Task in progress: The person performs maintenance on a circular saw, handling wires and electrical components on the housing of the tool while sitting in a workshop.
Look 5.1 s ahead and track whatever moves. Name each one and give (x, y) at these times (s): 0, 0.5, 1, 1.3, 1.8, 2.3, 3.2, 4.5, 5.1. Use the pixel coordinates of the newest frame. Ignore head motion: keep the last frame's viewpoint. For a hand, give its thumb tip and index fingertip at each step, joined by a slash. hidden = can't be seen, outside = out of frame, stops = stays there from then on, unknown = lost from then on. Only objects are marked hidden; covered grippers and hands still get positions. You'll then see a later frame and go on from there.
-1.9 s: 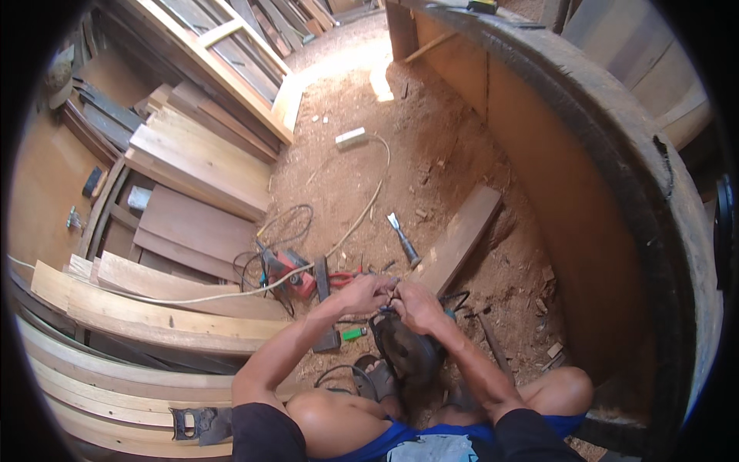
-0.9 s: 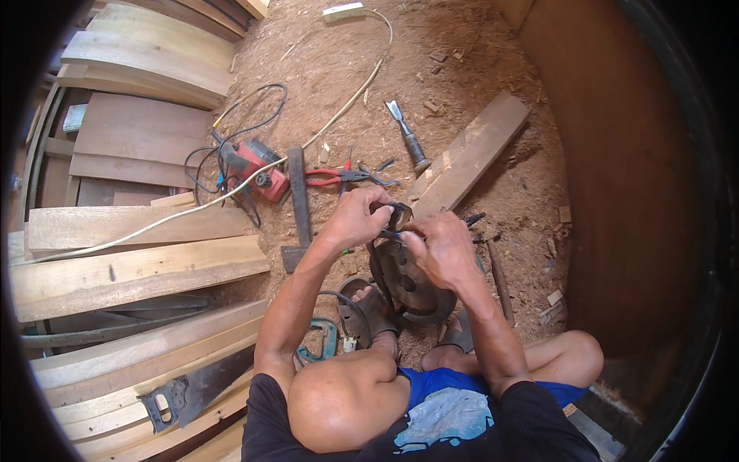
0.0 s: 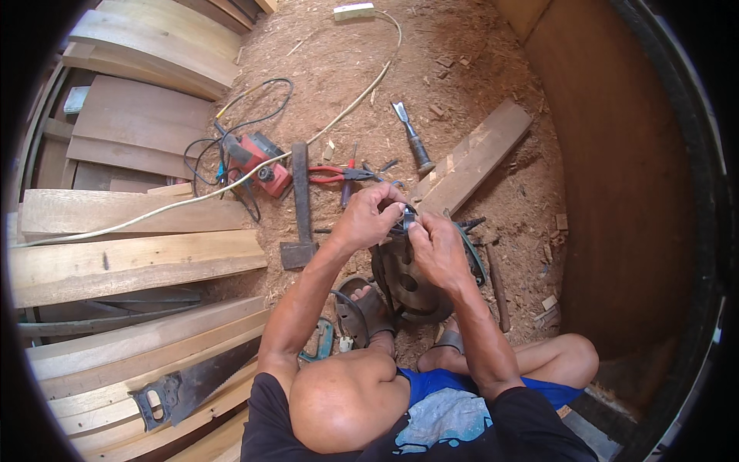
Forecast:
roll of black electrical tape: (408, 218) (419, 225) (425, 209) (423, 201) (428, 183) (427, 190) (424, 188) (409, 204) (409, 215)
black power cord with exposed wires: (389, 219) (400, 216) (400, 218) (403, 215) (410, 202) (412, 212) (411, 207) (397, 209) (393, 207)
left hand: (400, 206)/(399, 205) (407, 213)/(408, 206) (411, 220)/(411, 208) (409, 218)/(410, 211) (407, 204)/(409, 201) (413, 216)/(411, 214) (408, 211)/(406, 206) (402, 208)/(399, 202) (398, 206)/(394, 203)
right hand: (413, 226)/(420, 232) (421, 215)/(418, 234) (423, 211)/(421, 209) (422, 196)/(423, 200) (418, 190)/(421, 186) (421, 181)/(423, 188) (418, 198)/(418, 204) (419, 213)/(424, 201) (403, 236)/(416, 226)

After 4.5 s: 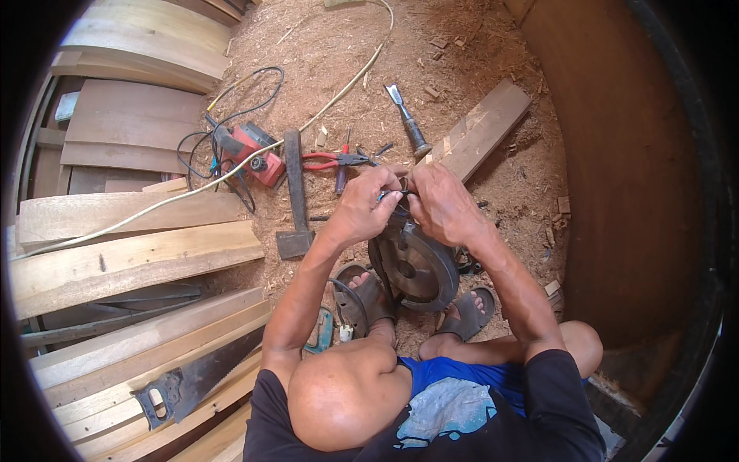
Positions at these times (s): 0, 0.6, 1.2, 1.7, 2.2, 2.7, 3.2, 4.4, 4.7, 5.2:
roll of black electrical tape: (403, 188) (403, 200) (403, 215) (419, 193) (419, 172) (422, 156) (405, 158) (403, 189) (403, 192) (402, 198)
black power cord with exposed wires: (390, 194) (387, 192) (393, 197) (401, 202) (406, 194) (408, 193) (407, 189) (394, 194) (403, 199) (390, 198)
left hand: (396, 193)/(393, 187) (392, 191)/(388, 189) (399, 196)/(399, 193) (406, 206)/(412, 193) (413, 198)/(412, 191) (417, 198)/(416, 194) (409, 192)/(408, 192) (397, 193)/(394, 180) (403, 196)/(404, 187) (395, 193)/(391, 192)
right hand: (414, 197)/(418, 185) (398, 222)/(411, 211) (401, 231)/(418, 223) (422, 180)/(426, 202) (415, 186)/(418, 188) (417, 168)/(418, 169) (404, 165)/(409, 170) (413, 193)/(419, 199) (411, 192)/(417, 198) (412, 192)/(415, 189)

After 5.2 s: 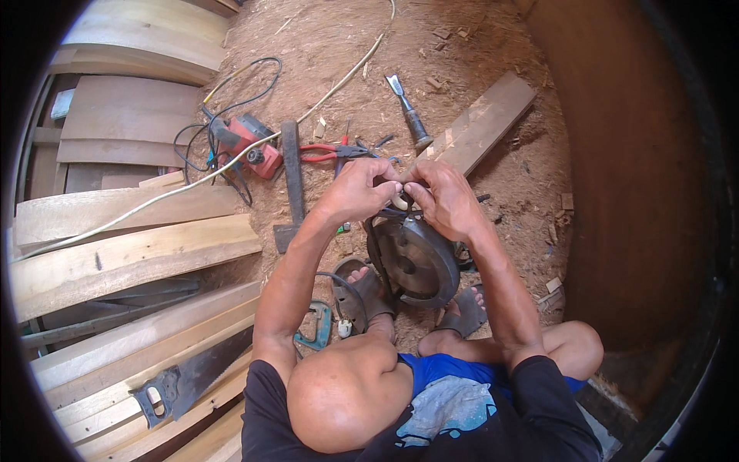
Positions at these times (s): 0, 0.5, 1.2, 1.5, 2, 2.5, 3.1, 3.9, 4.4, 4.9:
roll of black electrical tape: (403, 192) (399, 195) (400, 200) (409, 210) (424, 198) (424, 169) (413, 162) (410, 168) (407, 180) (404, 192)
black power cord with exposed wires: (390, 192) (387, 193) (388, 191) (391, 195) (398, 190) (409, 191) (410, 187) (398, 194) (406, 194) (392, 193)
left hand: (395, 187)/(392, 185) (390, 180)/(386, 183) (394, 183)/(394, 182) (394, 193)/(400, 189) (405, 190)/(404, 187) (415, 195)/(414, 190) (410, 184)/(407, 188) (402, 196)/(398, 178) (404, 193)/(404, 177) (397, 184)/(390, 179)
right hand: (413, 186)/(416, 183) (407, 213)/(413, 204) (400, 212)/(416, 218) (410, 225)/(422, 221) (429, 204)/(423, 189) (425, 170)/(416, 148) (427, 146)/(434, 143) (415, 186)/(415, 188) (412, 179)/(415, 189) (411, 212)/(418, 200)

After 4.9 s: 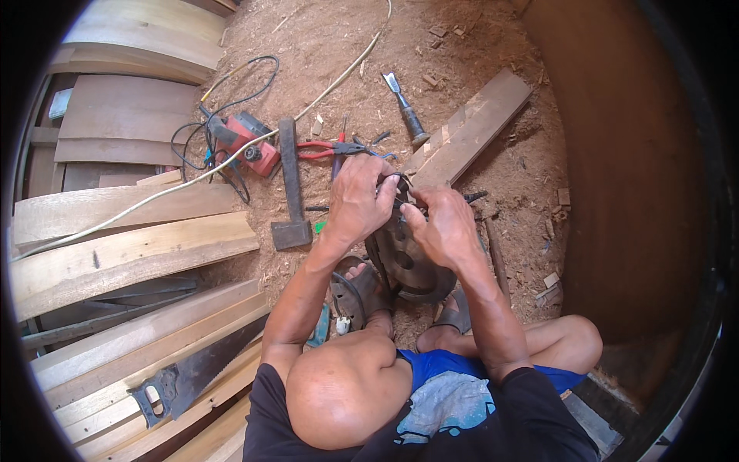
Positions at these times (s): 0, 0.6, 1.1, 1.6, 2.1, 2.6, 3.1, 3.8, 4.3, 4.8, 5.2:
roll of black electrical tape: (402, 187) (403, 193) (407, 196) (430, 193) (424, 180) (431, 170) (428, 166) (405, 185) (399, 191) (404, 194) (416, 202)
black power cord with exposed wires: (389, 188) (385, 192) (390, 190) (404, 193) (401, 190) (407, 186) (406, 190) (396, 187) (390, 188) (392, 185) (401, 184)
left hand: (394, 180)/(387, 175) (395, 182)/(393, 187) (396, 181)/(395, 183) (410, 197)/(412, 191) (404, 186)/(403, 187) (408, 186)/(404, 183) (408, 191)/(404, 182) (396, 180)/(402, 174) (394, 181)/(394, 172) (400, 180)/(398, 181) (406, 183)/(407, 187)
right hand: (409, 207)/(415, 195) (404, 207)/(418, 199) (399, 212)/(417, 218) (432, 170)/(430, 191) (435, 161)/(427, 169) (422, 175)/(419, 171) (421, 175)/(422, 163) (415, 198)/(413, 179) (412, 203)/(419, 185) (399, 207)/(410, 204) (421, 199)/(419, 220)

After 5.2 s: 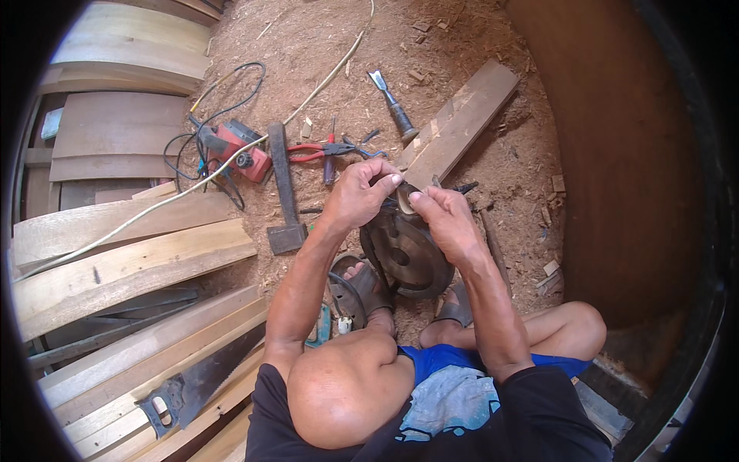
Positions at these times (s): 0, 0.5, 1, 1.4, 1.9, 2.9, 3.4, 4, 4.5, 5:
roll of black electrical tape: (408, 198) (425, 190) (424, 190) (436, 187) (441, 182) (406, 158) (397, 162) (408, 157) (412, 158) (404, 156)
black power cord with exposed wires: (391, 180) (399, 185) (399, 182) (400, 188) (405, 192) (392, 178) (392, 182) stops
right hand: (412, 194)/(411, 215) (439, 174)/(430, 192) (436, 179)/(431, 194) (450, 162)/(443, 176) (453, 157)/(445, 171) (407, 164)/(416, 160) (399, 163)/(403, 159) (413, 170)/(420, 161) (417, 174)/(429, 168) (405, 159)/(411, 154)

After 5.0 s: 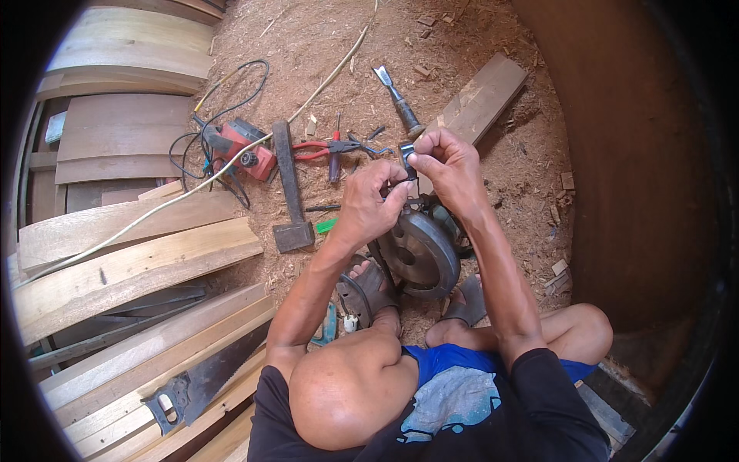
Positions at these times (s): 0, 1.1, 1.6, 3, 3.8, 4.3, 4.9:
roll of black electrical tape: (409, 154) (395, 186) (409, 192) (407, 158) (411, 157) (420, 148) (400, 170)
black power cord with exposed wires: (400, 182) (384, 183) (386, 180) (395, 185) (396, 182) (402, 181) (394, 181)
left hand: (406, 186)/(400, 179) (383, 171)/(379, 167) (386, 173)/(385, 171) (402, 194)/(397, 181) (399, 185)/(397, 180) (405, 184)/(401, 174) (397, 182)/(395, 171)
right hand: (410, 157)/(416, 152) (394, 206)/(404, 198) (414, 195)/(412, 208) (423, 165)/(422, 164) (409, 170)/(412, 171) (414, 157)/(419, 161) (396, 161)/(395, 161)

